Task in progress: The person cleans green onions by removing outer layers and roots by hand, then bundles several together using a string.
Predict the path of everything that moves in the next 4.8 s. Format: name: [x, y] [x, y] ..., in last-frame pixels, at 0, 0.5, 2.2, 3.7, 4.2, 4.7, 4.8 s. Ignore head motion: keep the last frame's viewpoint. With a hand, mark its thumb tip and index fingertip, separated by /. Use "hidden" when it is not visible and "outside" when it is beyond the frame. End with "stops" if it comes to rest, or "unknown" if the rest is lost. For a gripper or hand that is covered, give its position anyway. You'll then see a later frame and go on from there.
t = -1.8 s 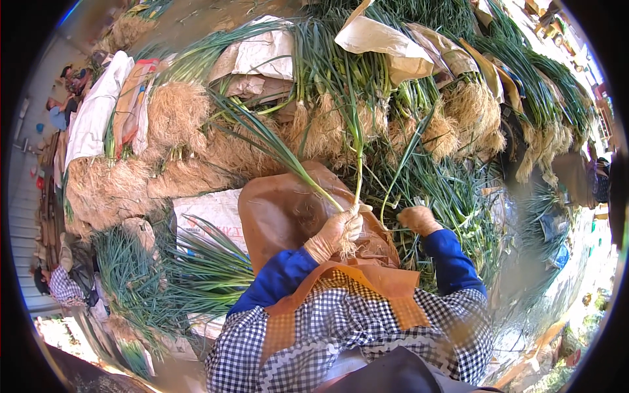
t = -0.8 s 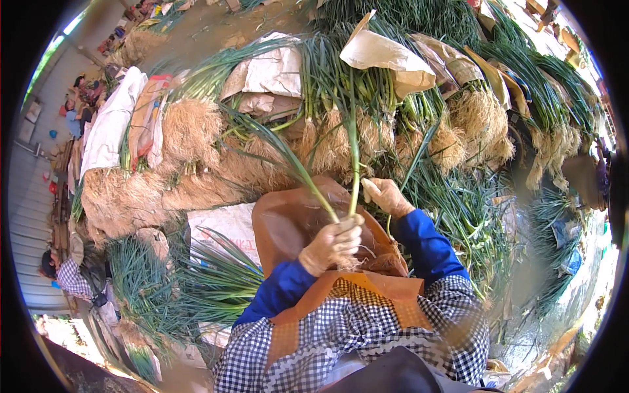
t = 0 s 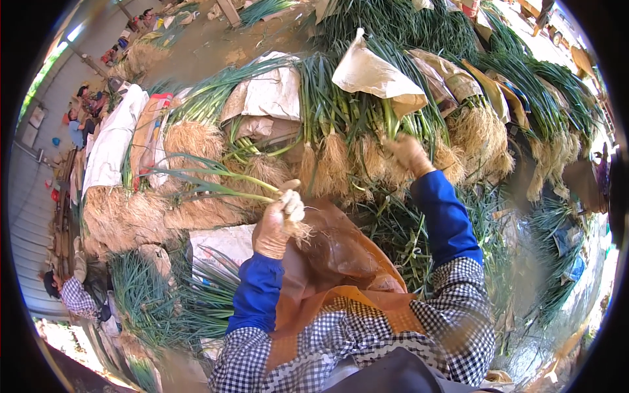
bunch of green onions: [236, 183] [316, 208] [296, 181] [321, 205] stops
left hand: [287, 192]/[297, 185] [383, 234]/[375, 235] [294, 218]/[304, 210] [367, 231]/[366, 225] [367, 232]/[362, 231] [368, 234]/[368, 227] [362, 233]/[365, 227]
right hand: [386, 137]/[385, 139] [389, 197]/[398, 208] [401, 227]/[402, 225] [412, 205]/[422, 198] [362, 200]/[370, 196] [366, 195]/[367, 202] [363, 201]/[368, 209]

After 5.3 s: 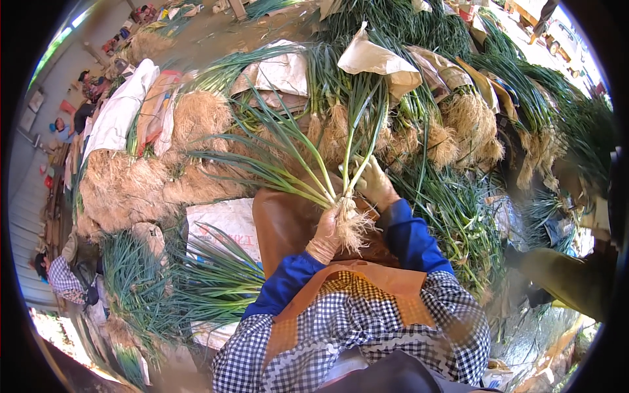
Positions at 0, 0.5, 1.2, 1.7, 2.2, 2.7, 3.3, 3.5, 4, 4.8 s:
bunch of green onions: [316, 172] [307, 176] [289, 168] [191, 216] [44, 278] [209, 170] [248, 179] [260, 177] [269, 174] [217, 157]
left hand: [341, 199]/[350, 197] [339, 201]/[345, 201] [307, 200]/[313, 195] [166, 298]/[170, 293] [43, 275]/[40, 241] [224, 199]/[229, 189] [282, 200]/[288, 195] [288, 200]/[295, 194] [300, 204]/[317, 195] [261, 173]/[263, 165]
right hand: [372, 159]/[355, 160] [344, 182]/[348, 193] [339, 237]/[352, 235] [315, 226]/[313, 218] [300, 206]/[302, 202] [261, 161]/[258, 177] [275, 161]/[284, 173] [291, 174]/[306, 180] [296, 166]/[296, 139] [301, 114]/[316, 115]

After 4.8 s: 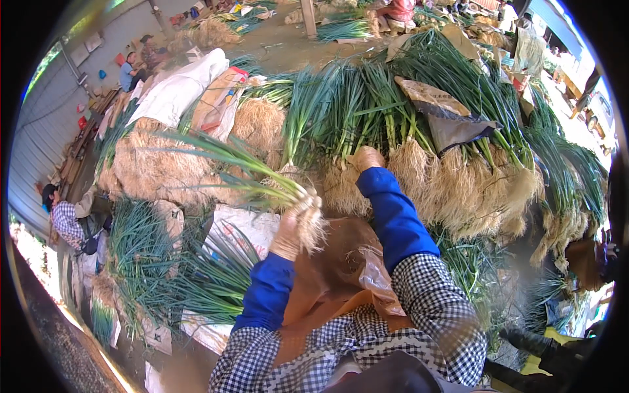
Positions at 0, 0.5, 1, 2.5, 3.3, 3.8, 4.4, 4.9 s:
bunch of green onions: [260, 180] [322, 228] [311, 224] [313, 216] [326, 216] [315, 203] [353, 222] [346, 220]
thin single green onion: hidden hidden hidden [396, 214] [390, 175] [382, 123] hidden hidden
left hand: [298, 205]/[301, 198] [361, 247]/[364, 241] [343, 234]/[351, 231] [335, 231]/[342, 235] [352, 235]/[361, 228] [337, 217]/[346, 206] [375, 245]/[381, 238] [365, 237]/[371, 233]
right hand: [340, 157]/[352, 160] [365, 202]/[366, 215] [412, 254]/[423, 258] [412, 255]/[414, 263] [400, 209]/[397, 219] [393, 144]/[407, 147] [393, 195]/[394, 201] [395, 199]/[396, 201]

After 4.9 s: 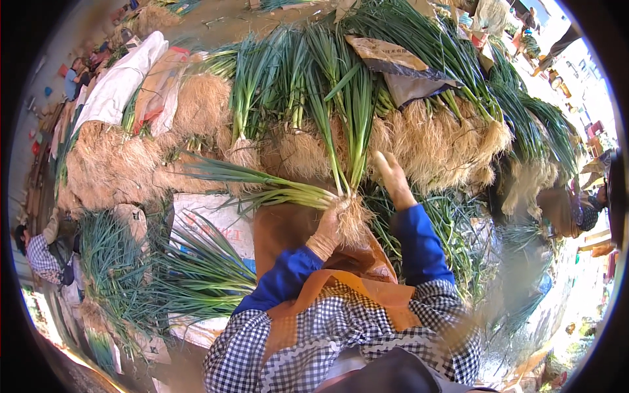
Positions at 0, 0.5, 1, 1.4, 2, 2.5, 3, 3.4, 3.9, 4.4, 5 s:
bunch of green onions: [324, 183] [315, 177] [320, 172] [319, 180] [321, 183] [320, 177] [321, 179] [310, 184] [320, 185] [321, 187] [324, 197]
left hand: [346, 200]/[353, 195] [338, 192]/[339, 186] [328, 188]/[332, 182] [344, 196]/[340, 182] [343, 199]/[345, 191] [338, 194]/[342, 188] [340, 199]/[345, 190] [336, 194]/[340, 187] [342, 206]/[341, 195] [340, 210]/[339, 199] [344, 216]/[343, 206]
right hand: [376, 157]/[376, 160] [369, 230]/[374, 228] [350, 174]/[341, 170] [385, 185]/[390, 183] [362, 215]/[369, 221] [351, 149]/[343, 153] [347, 163]/[342, 167] [369, 206]/[365, 203] [342, 212]/[355, 214] [345, 210]/[351, 208] [340, 215]/[351, 213]

